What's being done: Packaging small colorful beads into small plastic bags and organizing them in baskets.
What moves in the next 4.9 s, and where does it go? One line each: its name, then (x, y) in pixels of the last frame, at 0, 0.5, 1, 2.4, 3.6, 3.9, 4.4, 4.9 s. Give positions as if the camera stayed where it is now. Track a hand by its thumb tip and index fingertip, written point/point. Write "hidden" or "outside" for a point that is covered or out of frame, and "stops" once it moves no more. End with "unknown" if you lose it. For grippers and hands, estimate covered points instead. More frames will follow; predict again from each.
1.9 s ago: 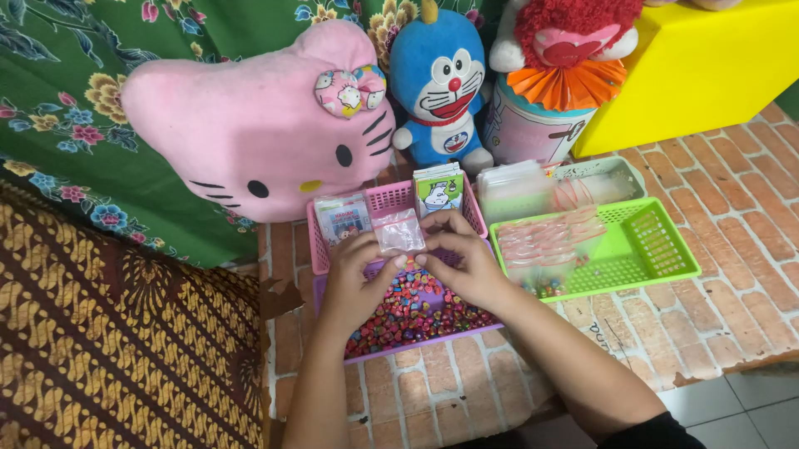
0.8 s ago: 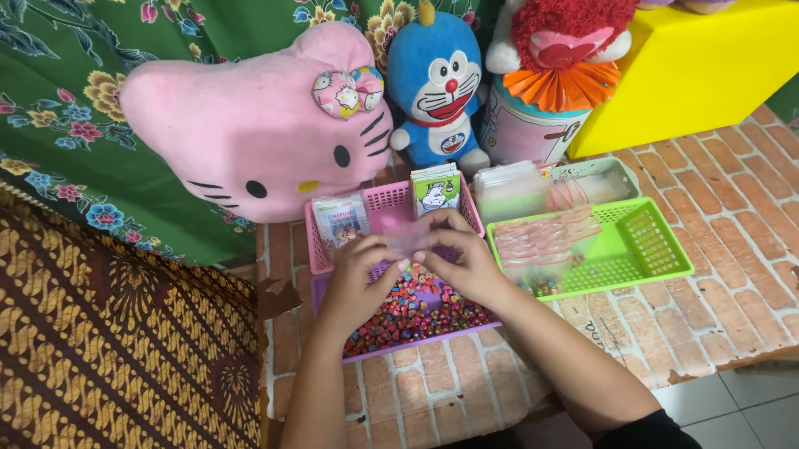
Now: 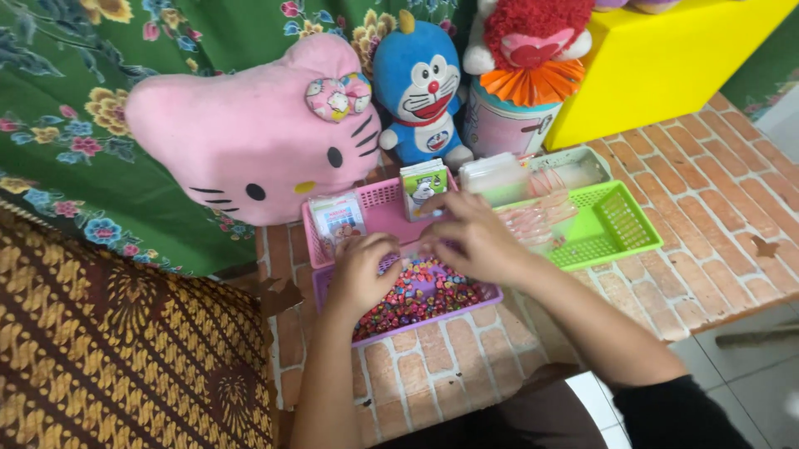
small clear zip bag with beads: (415, 252) (555, 222) (572, 224) hidden hidden hidden hidden hidden
small clear zip bag: hidden hidden hidden (553, 181) (450, 203) (404, 236) stops
left hand: (402, 265)/(401, 256) (403, 264)/(401, 249) (402, 261)/(401, 248) (406, 261)/(404, 250) (422, 257)/(400, 210) (418, 257)/(400, 209) (414, 252)/(400, 210) (412, 244)/(401, 213)
right hand: (430, 246)/(425, 243) (570, 211)/(570, 206) (587, 228)/(584, 225) (559, 172)/(578, 172) (459, 208)/(462, 210) (409, 236)/(408, 235) (414, 228)/(418, 228) (413, 244)/(407, 236)

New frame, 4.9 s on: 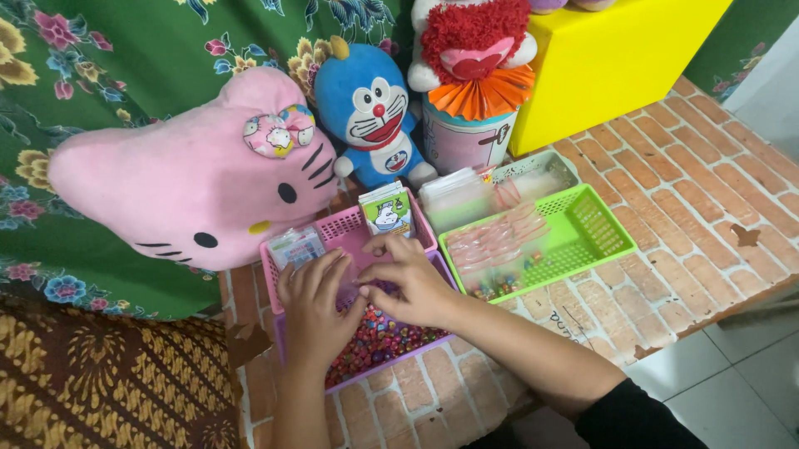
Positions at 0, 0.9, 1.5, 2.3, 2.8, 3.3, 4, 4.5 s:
small clear zip bag: (353, 287) (343, 283) (323, 283) (322, 285) (325, 291) (321, 290) (321, 290) (351, 295)
left hand: (365, 290)/(349, 258) (350, 286)/(338, 258) (336, 283)/(319, 260) (341, 286)/(319, 259) (330, 286)/(316, 261) (329, 291)/(318, 259) (325, 290)/(317, 256) (364, 313)/(356, 273)
right hand: (363, 292)/(358, 283) (365, 289)/(353, 277) (376, 305)/(359, 297) (375, 314)/(376, 311) (380, 322)/(375, 310) (383, 316)/(383, 310) (378, 316)/(376, 305) (362, 283)/(364, 278)

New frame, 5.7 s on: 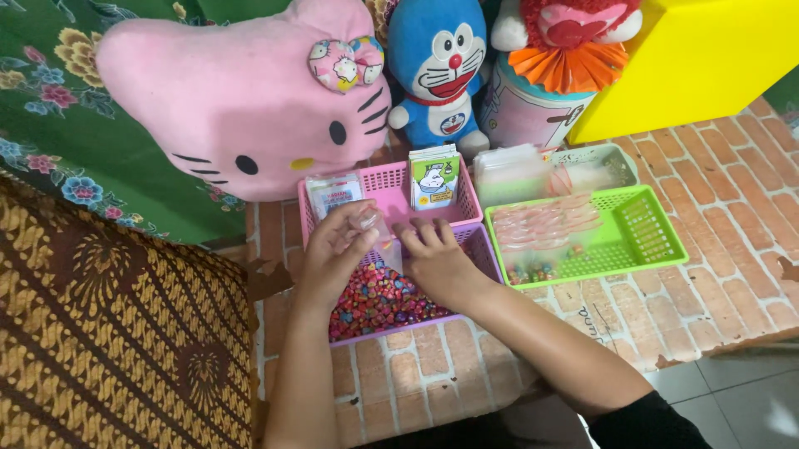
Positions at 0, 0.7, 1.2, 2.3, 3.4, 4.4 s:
small clear zip bag: (381, 237) (379, 240) (377, 238) (380, 236) (381, 236) (403, 247)
left hand: (376, 233)/(372, 201) (377, 237)/(369, 200) (382, 236)/(373, 200) (386, 238)/(378, 202) (392, 247)/(379, 206) (413, 271)/(409, 227)
right hand: (407, 267)/(410, 263) (409, 280)/(412, 272) (405, 271)/(406, 268) (418, 278)/(417, 263) (422, 271)/(420, 266) (423, 249)/(421, 245)

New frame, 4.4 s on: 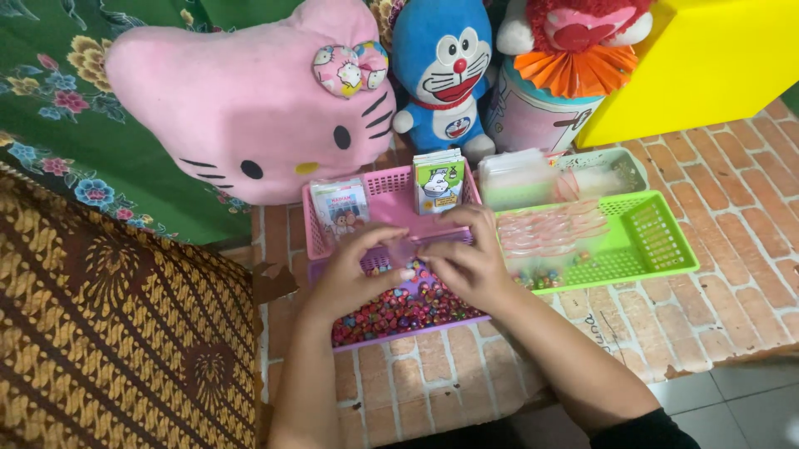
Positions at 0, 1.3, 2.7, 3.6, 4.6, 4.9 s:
small clear zip bag: (402, 253) (383, 250) (396, 257) (385, 251) (398, 254) (408, 260)
small blue bead: hidden hidden hidden hidden (421, 244) (419, 259)
left hand: (412, 278)/(409, 233) (383, 257)/(381, 219) (405, 278)/(401, 234) (393, 258)/(386, 218) (410, 279)/(403, 230) (416, 287)/(411, 239)
right hand: (422, 256)/(421, 251) (424, 271)/(429, 260) (439, 249)/(435, 239) (430, 260)/(428, 262) (427, 244)/(421, 236) (426, 257)/(419, 251)

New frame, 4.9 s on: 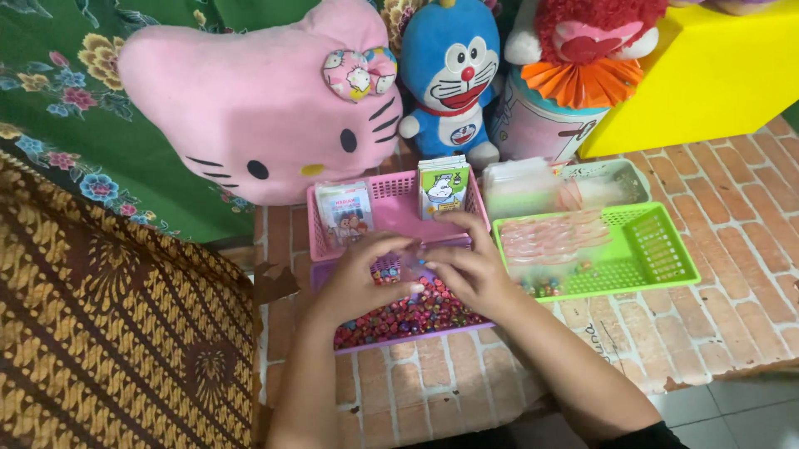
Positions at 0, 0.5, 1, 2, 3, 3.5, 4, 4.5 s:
small clear zip bag: (411, 263) (420, 262) (423, 237) (416, 243) (428, 250) (429, 260) (430, 260) (434, 251)
left hand: (419, 291)/(415, 242) (423, 290)/(419, 237) (416, 275)/(414, 254) (415, 275)/(415, 269) (415, 267)/(418, 272) (410, 264)/(409, 279) (410, 264)/(410, 276) (417, 278)/(410, 270)
right hand: (429, 261)/(423, 255) (436, 257)/(431, 255) (423, 265)/(426, 238) (422, 273)/(431, 265) (428, 267)/(433, 266) (424, 274)/(428, 269) (423, 281)/(423, 273) (434, 267)/(433, 264)

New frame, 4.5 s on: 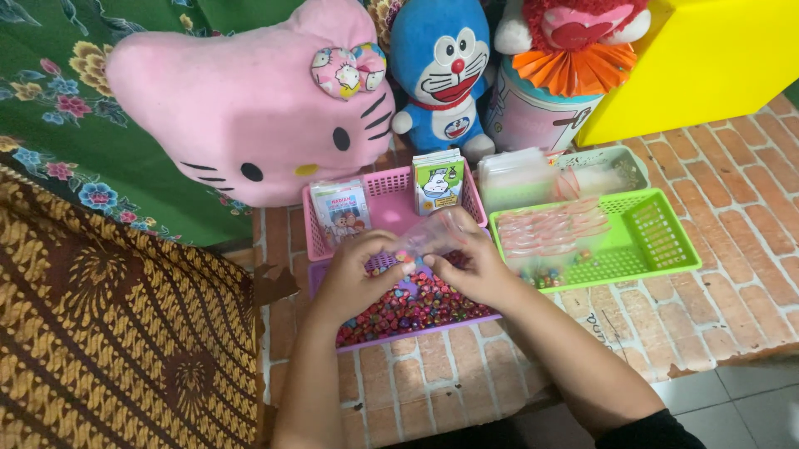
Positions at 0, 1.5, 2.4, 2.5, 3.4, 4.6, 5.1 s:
small clear zip bag: (426, 239) (426, 243) (431, 250) (432, 248) (424, 263) (413, 250) (412, 241)
left hand: (409, 267)/(402, 259) (412, 269)/(407, 268) (421, 279)/(408, 275) (420, 283)/(409, 276) (412, 284)/(409, 272) (398, 243)/(387, 239) (400, 251)/(399, 229)

